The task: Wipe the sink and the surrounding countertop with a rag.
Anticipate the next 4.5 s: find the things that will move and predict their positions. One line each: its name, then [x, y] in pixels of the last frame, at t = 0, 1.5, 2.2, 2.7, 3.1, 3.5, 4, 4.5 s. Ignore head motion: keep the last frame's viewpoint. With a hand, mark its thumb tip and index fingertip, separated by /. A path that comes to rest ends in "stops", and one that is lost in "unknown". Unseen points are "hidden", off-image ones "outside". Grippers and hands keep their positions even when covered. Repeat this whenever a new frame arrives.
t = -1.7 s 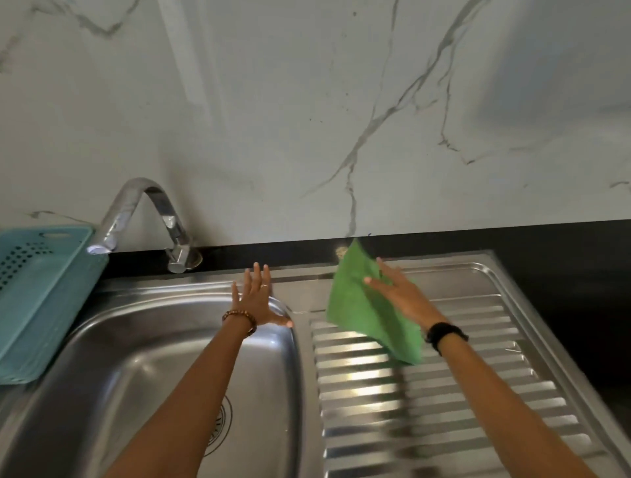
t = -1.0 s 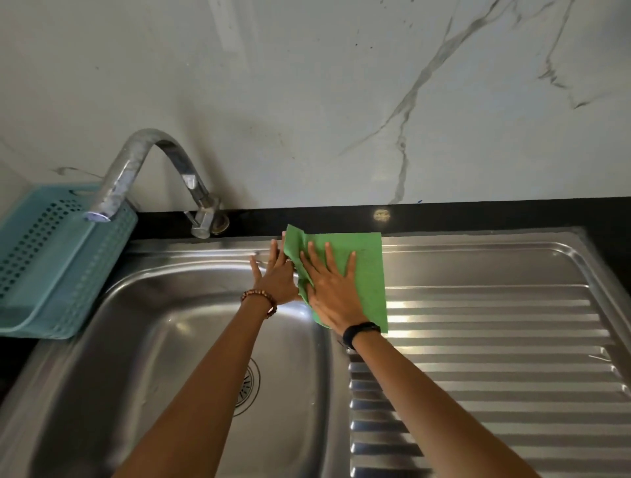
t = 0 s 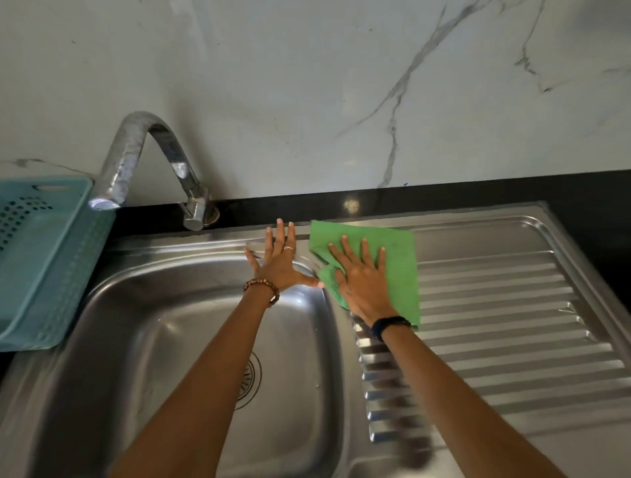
green cleaning rag: [367, 270] [525, 247] [550, 267] [565, 290] [551, 273] [568, 293] [482, 291] [354, 294]
left hand: [324, 284]/[290, 222] [507, 315]/[431, 251] [522, 324]/[489, 263] [522, 324]/[489, 262] [524, 322]/[490, 262] [514, 335]/[446, 278] [413, 356]/[349, 303] [398, 371]/[329, 305]
right hand: [336, 268]/[333, 242] [508, 246]/[504, 223] [531, 259]/[550, 238] [546, 281]/[559, 260] [536, 263]/[546, 241] [550, 286]/[557, 264] [463, 280]/[468, 259] [333, 301]/[329, 270]

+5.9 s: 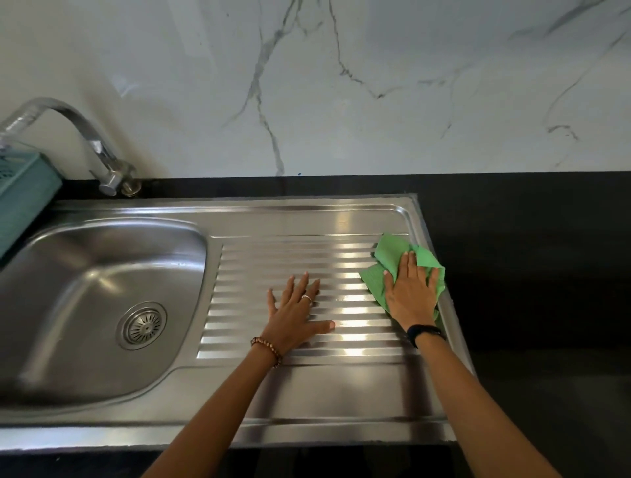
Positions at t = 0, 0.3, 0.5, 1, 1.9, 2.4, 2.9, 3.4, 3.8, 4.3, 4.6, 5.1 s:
green cleaning rag: [403, 276] [383, 277] [305, 278] [224, 270] [406, 290] [402, 283] [269, 282] [239, 294] [372, 299] [403, 306] [371, 311] [228, 299]
left hand: [334, 320]/[316, 274] [266, 322]/[225, 282] [260, 322]/[211, 283] [239, 335]/[193, 285] [347, 339]/[323, 285] [311, 333]/[292, 287] [228, 340]/[189, 313] [225, 337]/[191, 305] [336, 351]/[318, 301] [314, 350]/[298, 301] [247, 347]/[216, 303] [230, 353]/[179, 313]
right hand: [387, 272]/[407, 254] [364, 273]/[382, 254] [284, 275]/[298, 252] [205, 278]/[202, 253] [390, 292]/[408, 269] [388, 277]/[406, 260] [246, 282]/[254, 262] [216, 305]/[218, 281] [356, 295]/[355, 273] [388, 303]/[405, 285] [352, 310]/[368, 287] [212, 303]/[220, 277]

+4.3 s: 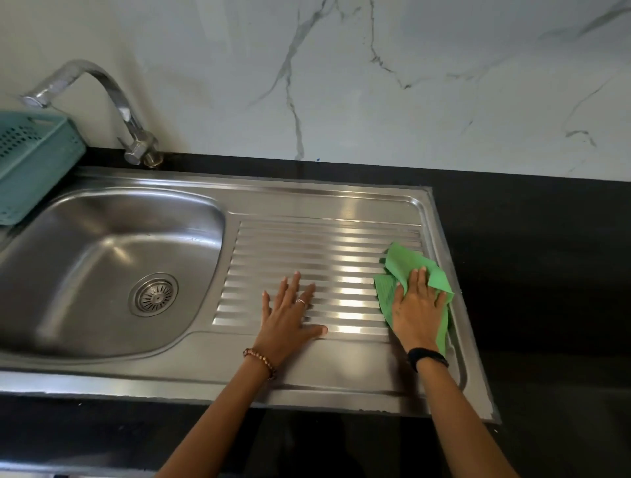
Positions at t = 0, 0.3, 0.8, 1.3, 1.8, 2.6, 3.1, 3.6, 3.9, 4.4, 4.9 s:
green cleaning rag: [413, 292] [382, 294] [245, 271] [254, 290] [418, 301] [322, 295] [215, 288] [305, 306] [426, 321] [374, 319] [238, 293]
left hand: [326, 325]/[313, 278] [261, 318]/[233, 273] [245, 322]/[197, 281] [254, 320]/[225, 276] [328, 341]/[310, 295] [247, 340]/[219, 302] [237, 348]/[222, 316] [295, 353]/[283, 309] [342, 370]/[330, 315] [264, 363]/[224, 314] [253, 362]/[197, 318]
right hand: [399, 288]/[416, 272] [364, 291]/[380, 271] [229, 274]/[238, 250] [242, 288]/[239, 268] [411, 300]/[412, 284] [307, 295]/[310, 275] [198, 299]/[198, 285] [300, 315]/[297, 291] [420, 324]/[423, 298] [355, 329]/[362, 301] [219, 311]/[222, 280]

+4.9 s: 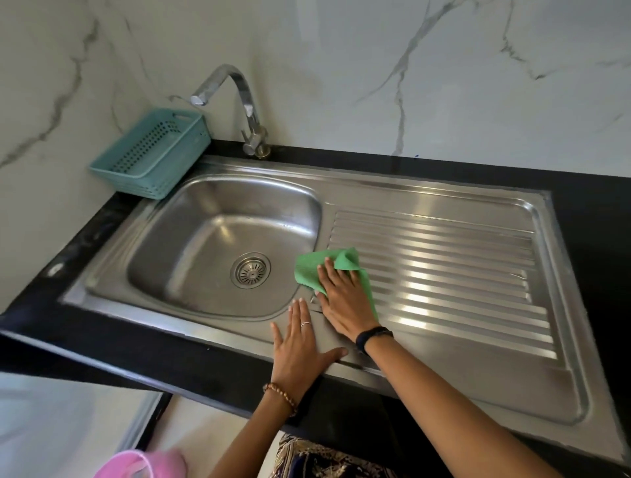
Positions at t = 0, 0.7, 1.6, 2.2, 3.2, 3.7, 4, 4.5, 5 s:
green cleaning rag: [334, 278] [438, 319] [417, 322] [328, 301] [577, 369] [565, 363] [558, 360] [547, 354] [550, 370]
left hand: [348, 344]/[300, 295] [435, 366]/[407, 306] [339, 339]/[303, 293] [327, 360]/[270, 303] [428, 380]/[382, 301] [424, 376]/[381, 303] stops
right hand: [317, 292]/[320, 264] [419, 336]/[425, 305] [386, 338]/[391, 304] [312, 318]/[297, 295] outside/[606, 341] unknown

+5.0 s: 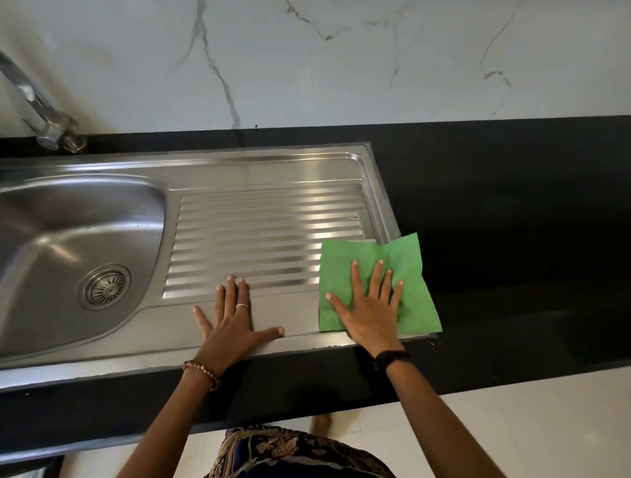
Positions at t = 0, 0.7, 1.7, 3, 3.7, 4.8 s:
green cleaning rag: [378, 286] [373, 272] [357, 296] [144, 302] [171, 336] [4, 346]
left hand: [283, 329]/[237, 276] [281, 328]/[237, 276] [162, 356]/[137, 295] [75, 362]/[89, 320] [29, 374]/[29, 332] outside
right hand: [330, 292]/[357, 258] [349, 272]/[345, 246] [339, 311]/[324, 291] [109, 329]/[103, 311] [156, 368]/[148, 343] outside

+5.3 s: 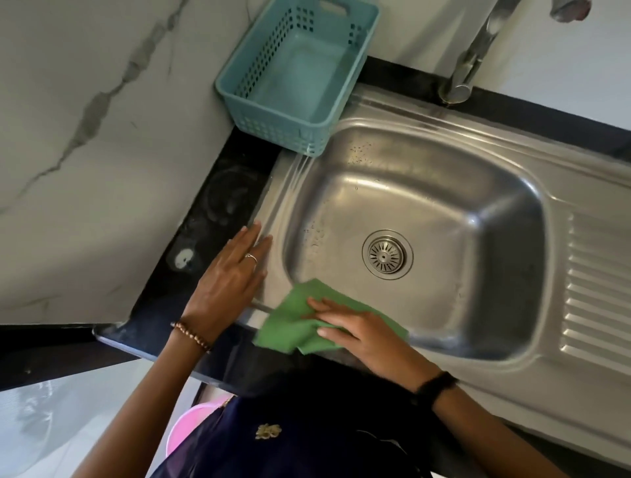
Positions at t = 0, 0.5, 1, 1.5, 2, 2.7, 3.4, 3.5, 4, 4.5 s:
green cleaning rag: [320, 318] [293, 291] [301, 284] [290, 169] [298, 161] [343, 117] [406, 122] [432, 132] [499, 169] [533, 240]
left hand: [260, 270]/[266, 237] [269, 253]/[264, 221] [287, 234]/[271, 195] [293, 202]/[277, 167] [304, 191]/[268, 152] [334, 175]/[320, 129] [378, 177]/[381, 119] [383, 164]/[388, 106] [375, 168]/[393, 120] [370, 231]/[372, 178]
right hand: [318, 330]/[305, 308] [267, 309]/[255, 282] [274, 298]/[250, 271] [293, 194]/[294, 161] [305, 177]/[313, 146] [352, 131]/[347, 100] [407, 138]/[401, 97] [437, 151]/[430, 109] [491, 188]/[489, 138] [525, 254]/[537, 217]

